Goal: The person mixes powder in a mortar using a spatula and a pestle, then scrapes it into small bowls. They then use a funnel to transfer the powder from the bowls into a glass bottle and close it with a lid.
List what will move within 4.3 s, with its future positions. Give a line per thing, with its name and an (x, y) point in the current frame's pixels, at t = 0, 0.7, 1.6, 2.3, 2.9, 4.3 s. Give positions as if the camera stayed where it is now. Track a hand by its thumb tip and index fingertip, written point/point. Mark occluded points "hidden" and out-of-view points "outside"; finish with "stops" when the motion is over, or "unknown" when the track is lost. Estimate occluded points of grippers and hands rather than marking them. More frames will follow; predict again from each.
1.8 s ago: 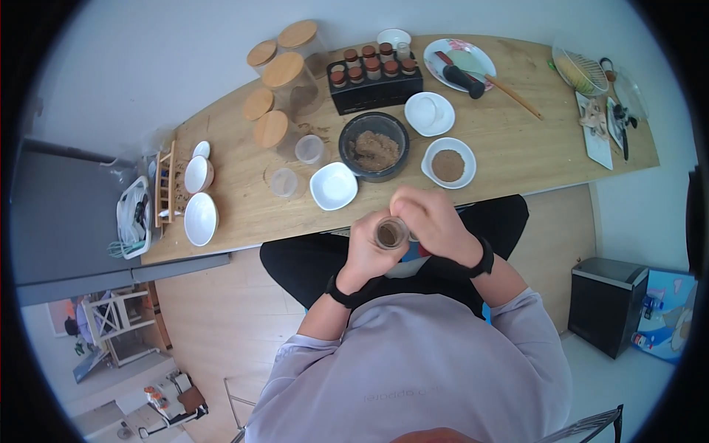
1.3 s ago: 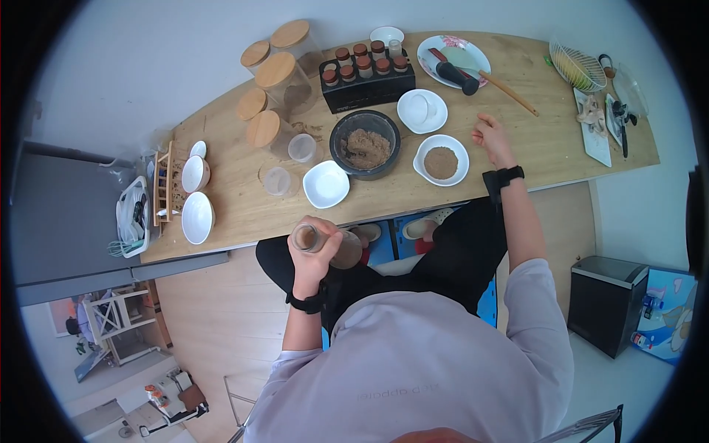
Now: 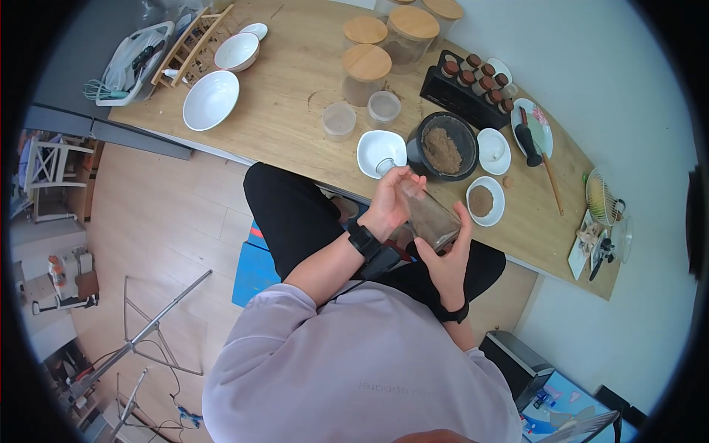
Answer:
clear glass bottle: (427, 214) (411, 162) (413, 161) (439, 177) (439, 217) (443, 203)
translucent plastic funnel: (493, 148) (493, 148) (493, 148) (493, 148) (493, 148) (514, 178)
left hand: (406, 165)/(408, 173) (383, 149)/(425, 148) (388, 151)/(434, 159) (393, 154)/(429, 159) (440, 201)/(430, 196) (465, 212)/(456, 208)
right hand: (418, 242)/(457, 205) (405, 176)/(415, 137) (415, 180)/(429, 137) (459, 194)/(483, 168) (462, 217)/(458, 202) (530, 175)/(522, 162)

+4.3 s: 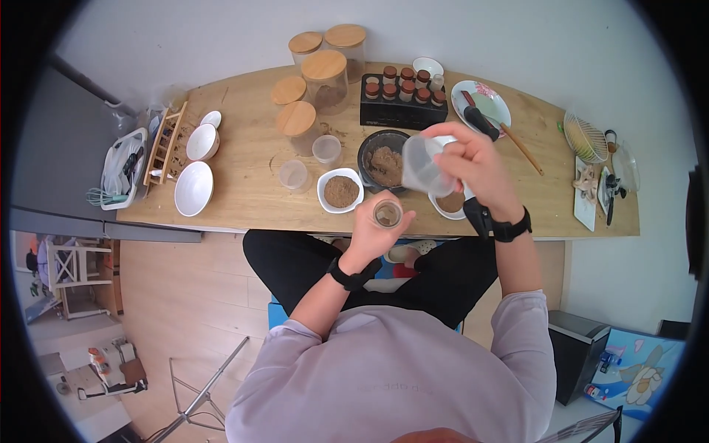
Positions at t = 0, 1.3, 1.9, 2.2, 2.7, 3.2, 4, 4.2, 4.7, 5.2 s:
clear glass bottle: (387, 214) (378, 205) (373, 208) (373, 207) (372, 206) (376, 204) (378, 204) stops
translucent plastic funnel: (425, 165) (376, 194) (368, 199) (366, 198) (366, 198) (374, 196) (377, 197) (378, 196) (385, 195) (388, 194)
green spatula with wooden handle: (506, 131) (506, 131) (506, 131) (506, 131) (506, 131) (510, 130) (446, 165) (444, 167) (456, 170) (484, 164)
left hand: (411, 214)/(401, 214) (404, 196)/(392, 196) (396, 198)/(389, 200) (397, 199)/(390, 200) (396, 200)/(389, 200) (400, 199)/(392, 199) (400, 198)/(391, 192) (403, 200)/(391, 193) (406, 203)/(394, 191) (408, 206)/(395, 187)
right hand: (439, 155)/(425, 147) (498, 128)/(505, 130) (500, 131)/(497, 140) (506, 135)/(502, 144) (499, 139)/(499, 146) (527, 134)/(521, 134) (447, 162)/(448, 158) (435, 163)/(432, 163) (461, 158)/(453, 166) (510, 156)/(492, 156)

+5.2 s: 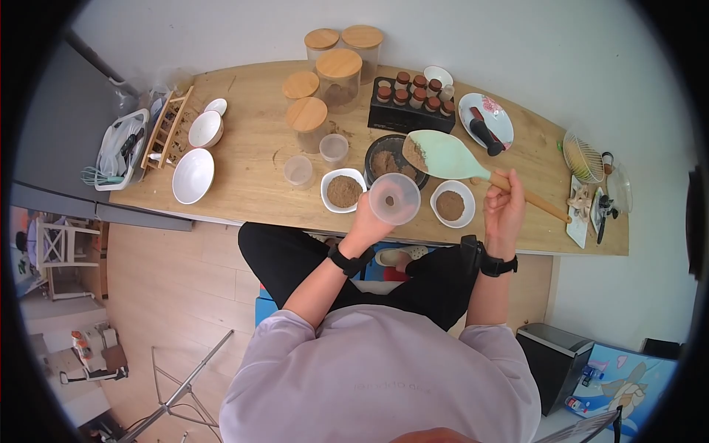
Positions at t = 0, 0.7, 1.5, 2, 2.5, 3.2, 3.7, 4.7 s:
clear glass bottle: (389, 206) (389, 207) (389, 208) (391, 206) (389, 206) (390, 209) (392, 207) (398, 187)
translucent plastic funnel: (394, 198) (386, 200) (395, 197) (395, 196) (394, 196) (397, 199) (398, 199) (405, 177)
green spatula with wooden handle: (490, 177) (486, 213) (498, 207) (446, 185) (455, 179) (451, 183) (441, 188) (438, 175)
dark stone mortar: (395, 162) (395, 162) (395, 162) (395, 162) (395, 162) (395, 162) (395, 162) (397, 147)
left hand: (414, 212)/(402, 192) (416, 226)/(386, 162) (415, 220)/(387, 169) (415, 217)/(385, 168) (415, 217)/(385, 169) (420, 221)/(384, 173) (424, 220)/(386, 173) (428, 197)/(393, 153)
right hand: (516, 172)/(498, 171) (506, 208)/(492, 207) (519, 209)/(507, 202) (439, 173)/(435, 180) (453, 172)/(447, 173) (446, 174)/(442, 175) (427, 176)/(423, 167) (420, 160)/(418, 148)

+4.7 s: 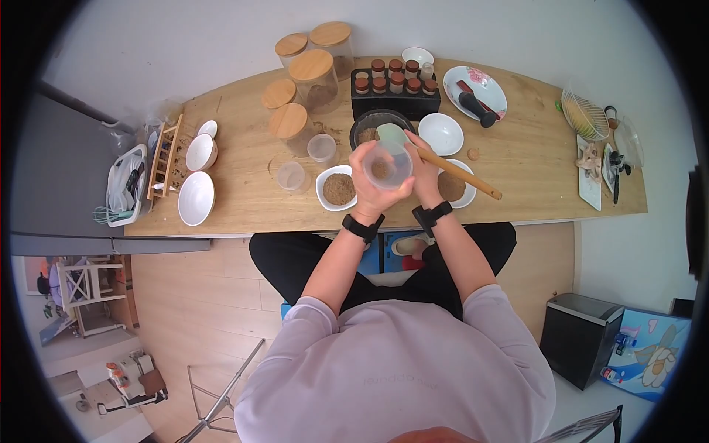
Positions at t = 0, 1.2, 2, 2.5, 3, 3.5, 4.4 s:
green spatula with wooden handle: (429, 156) (428, 156) (428, 136) (451, 138) (479, 135) (481, 158) (473, 169)
right hand: (407, 144)/(404, 133) (406, 144)/(404, 131) (407, 130)/(409, 131) (440, 124)/(434, 122) (473, 121)/(459, 115) (463, 149)/(452, 139) (454, 159)/(444, 148)

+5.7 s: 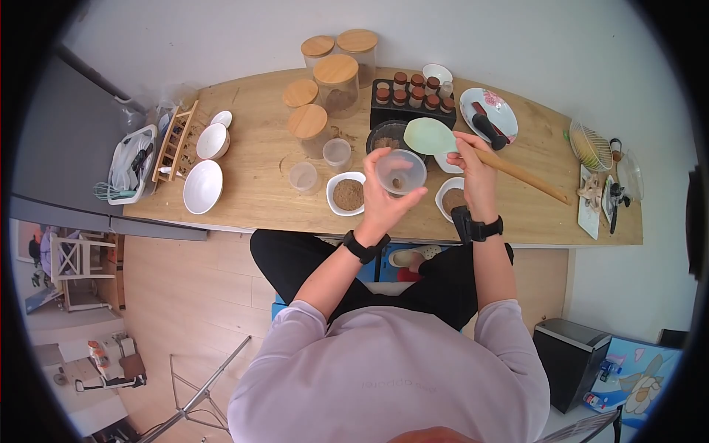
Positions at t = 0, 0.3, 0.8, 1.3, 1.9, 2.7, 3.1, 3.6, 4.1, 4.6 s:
green spatula with wooden handle: (476, 155) (443, 155) (462, 160) (494, 156) (478, 196) (460, 159) (446, 154) (468, 162) (493, 171) (474, 203)
right hand: (459, 140)/(453, 134) (427, 145)/(425, 143) (451, 148)/(447, 145) (488, 145)/(480, 136) (462, 195)/(458, 182) (440, 150)/(437, 144) (426, 147)/(424, 149) (458, 148)/(454, 144) (485, 160)/(477, 150) (458, 200)/(458, 189)

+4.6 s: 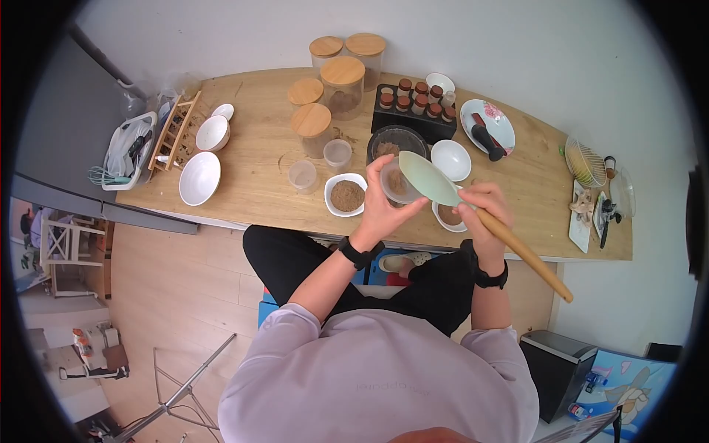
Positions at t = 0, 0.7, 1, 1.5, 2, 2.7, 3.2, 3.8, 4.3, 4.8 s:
green spatula with wooden handle: (473, 209) (495, 202) (494, 197) (484, 195) (500, 182) (435, 165) (435, 164) (429, 170) (446, 167) (431, 169)
left hand: (425, 200)/(389, 155) (421, 197)/(391, 155) (421, 198)/(391, 155) (420, 198)/(387, 155) (424, 205)/(386, 155) (410, 196)/(377, 150) stops
right hand: (458, 205)/(459, 195) (488, 194)/(486, 183) (486, 186)/(483, 176) (477, 184)/(473, 174) (486, 159)/(475, 172) (414, 170)/(410, 166) stops

